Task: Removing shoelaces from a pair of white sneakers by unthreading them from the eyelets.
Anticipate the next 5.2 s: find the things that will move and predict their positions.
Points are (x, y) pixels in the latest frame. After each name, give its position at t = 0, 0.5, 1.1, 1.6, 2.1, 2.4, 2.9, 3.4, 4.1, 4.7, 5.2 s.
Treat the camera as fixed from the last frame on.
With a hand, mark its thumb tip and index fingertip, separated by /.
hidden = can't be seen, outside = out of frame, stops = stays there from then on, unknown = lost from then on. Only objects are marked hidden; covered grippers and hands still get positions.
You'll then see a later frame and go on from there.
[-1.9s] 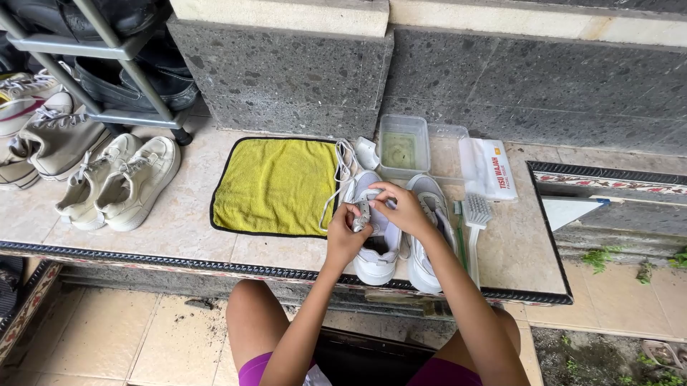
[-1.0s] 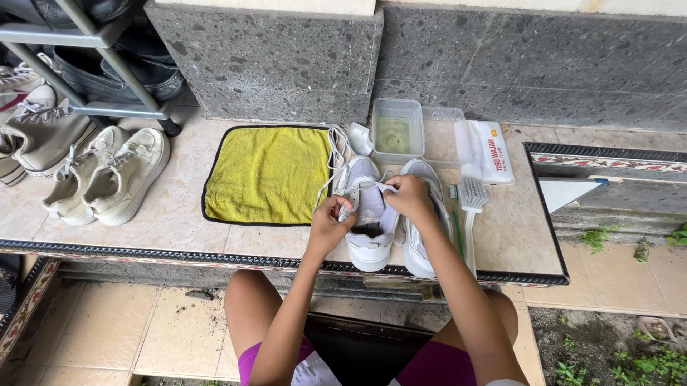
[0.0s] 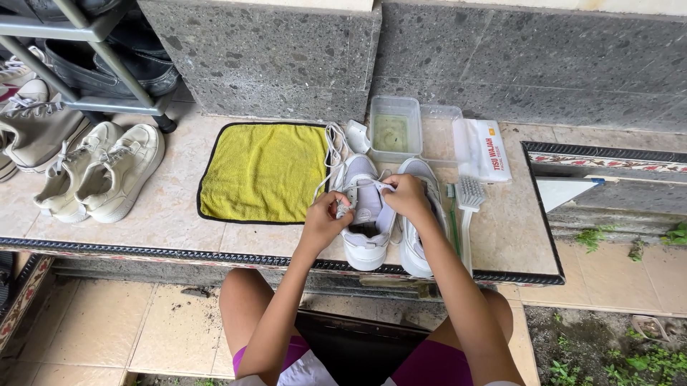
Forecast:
white shoelace: (353, 188) (356, 183) (343, 175) stops
left hand: (352, 215)/(346, 207) (368, 199)/(361, 198) (372, 187)/(370, 182) (373, 185)/(371, 183) (370, 189)/(367, 184) (379, 192)/(369, 185) (362, 205)/(371, 185) (381, 190)/(374, 185) (372, 180)/(376, 178) (375, 181)/(376, 178) (374, 184)/(371, 181)

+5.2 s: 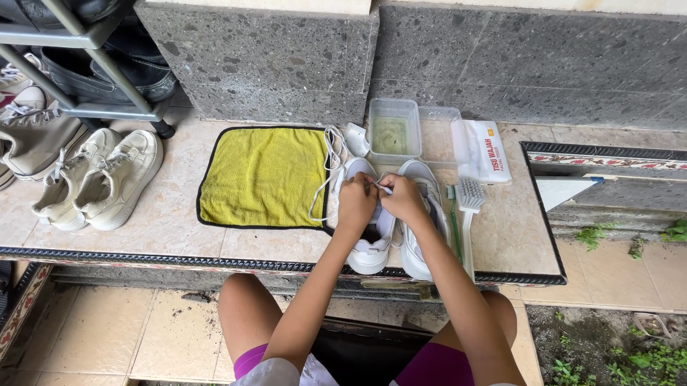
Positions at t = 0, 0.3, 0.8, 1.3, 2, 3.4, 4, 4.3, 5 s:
left hand: (371, 186)/(368, 184) (372, 187)/(368, 186) (371, 188)/(365, 188) (370, 187)/(366, 190) (369, 188)/(363, 189) (368, 189)/(368, 189) (358, 180)/(368, 178) (339, 186)/(343, 185) (378, 183)/(375, 183)

